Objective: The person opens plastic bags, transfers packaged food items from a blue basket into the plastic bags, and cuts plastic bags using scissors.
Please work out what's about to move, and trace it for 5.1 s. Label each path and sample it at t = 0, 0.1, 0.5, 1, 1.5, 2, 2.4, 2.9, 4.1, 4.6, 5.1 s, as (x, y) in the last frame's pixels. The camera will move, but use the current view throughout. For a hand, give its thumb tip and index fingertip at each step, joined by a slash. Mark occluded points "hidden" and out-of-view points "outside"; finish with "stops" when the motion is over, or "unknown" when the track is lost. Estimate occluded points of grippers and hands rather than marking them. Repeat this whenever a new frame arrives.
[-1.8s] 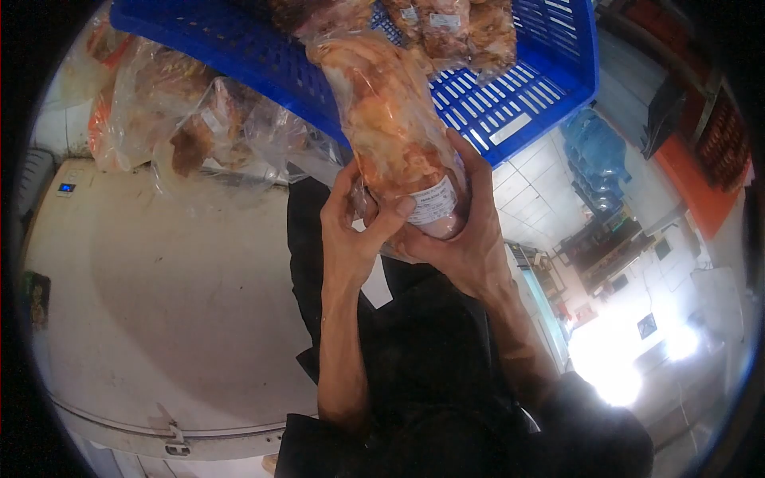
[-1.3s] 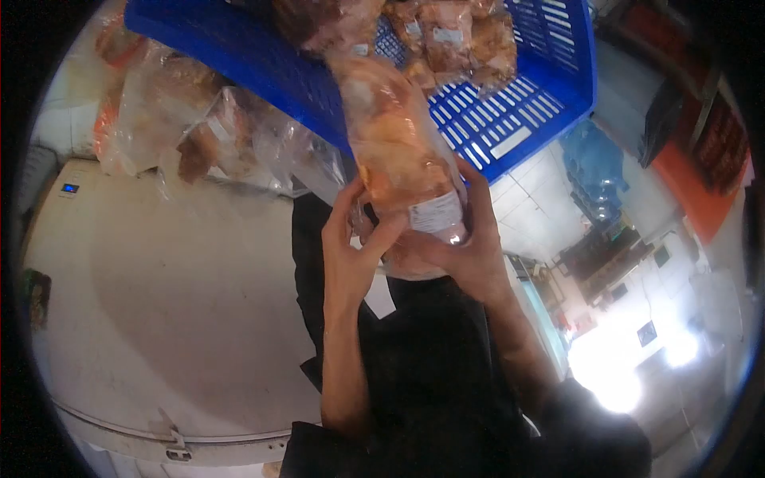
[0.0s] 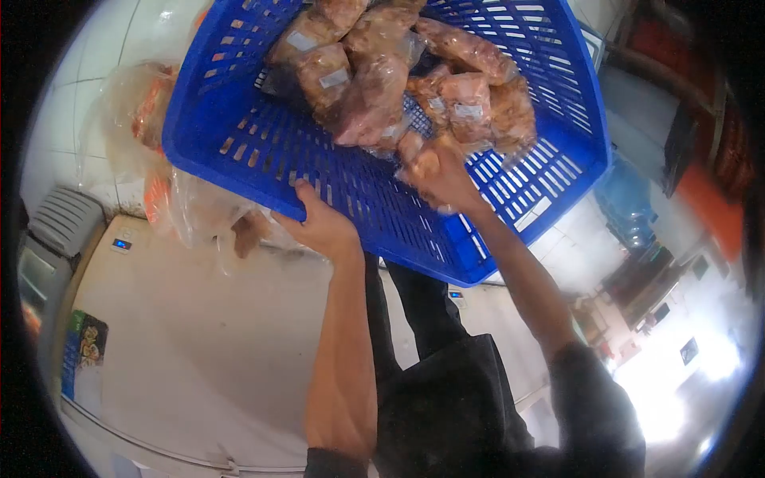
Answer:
labelled pack of orange chicken: (424, 165) (468, 155) (468, 155) (468, 155) (468, 155) (468, 155) (468, 155) (468, 155) hidden hidden hidden
pack of pink meat: (371, 102) (371, 102) (382, 124) (425, 182) (446, 180) (446, 180) (446, 180) (446, 180) hidden hidden hidden
flat pack of yellow-orange chicken: (513, 115) (513, 115) (513, 115) (513, 115) (510, 114) (501, 135) (488, 164) (505, 172) (448, 308) (448, 308) hidden
blue plastic basket: (388, 125) (388, 128) (395, 137) (398, 135) (392, 136) (397, 133) (397, 132) (391, 137) (384, 240) (404, 306) (433, 293)
single clear plastic bag: hidden hidden hidden hidden hidden hidden hidden hidden (164, 470) (156, 448) outside
left hand: (297, 181)/(281, 182) (295, 185)/(280, 184) (302, 185)/(288, 185) (305, 186)/(292, 188) (302, 187)/(290, 186) (303, 188)/(285, 190) (301, 186)/(291, 190) (300, 185)/(277, 190) (171, 471)/(170, 471) (170, 455)/(171, 454) outside
right hand: (407, 180)/(424, 141) (373, 120)/(405, 96) (377, 124)/(414, 91) (424, 178)/(442, 153) (499, 128)/(525, 120) (507, 138)/(505, 132) (521, 190)/(490, 170) (523, 197)/(511, 178) outside/(378, 464) outside outside

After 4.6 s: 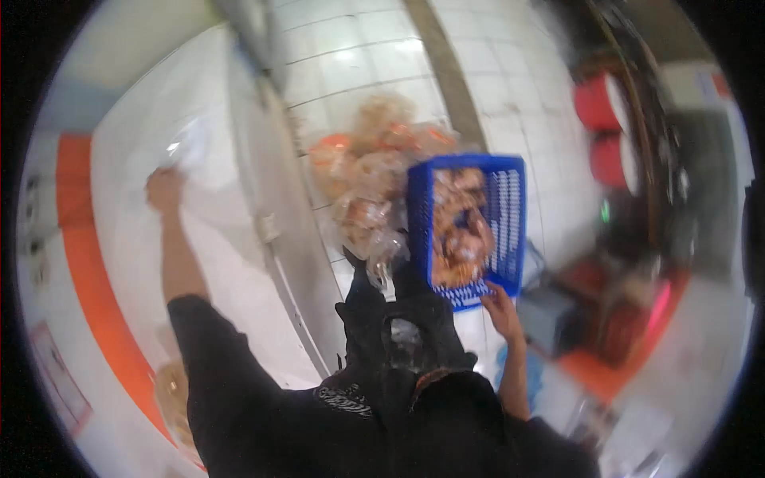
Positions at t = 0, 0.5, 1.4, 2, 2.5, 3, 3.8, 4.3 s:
blue plastic basket: (469, 231) (474, 234) (434, 204) stops
single clear plastic bag: (183, 149) (69, 147) (300, 342) (297, 382) (310, 458) outside (306, 418) (417, 444)
stack of clear plastic bags: (206, 143) (206, 143) (206, 143) (206, 143) (206, 143) (206, 143) (172, 159) (213, 195)
black-handled scissors: (214, 337) (214, 337) (214, 337) (214, 337) (214, 337) (214, 337) (276, 350) (381, 433)
left hand: (176, 168)/(166, 172) (58, 161)/(55, 169) (319, 444)/(296, 435) (268, 441)/(264, 436) outside/(298, 472) outside (264, 391)/(257, 376) (376, 450)/(369, 441)
right hand: (485, 299)/(489, 284) (497, 318)/(502, 301) (354, 322)/(328, 275) (307, 326)/(299, 302) (209, 408)/(194, 389) (174, 279)/(164, 264) (158, 190)/(142, 144) (218, 193)/(203, 188)

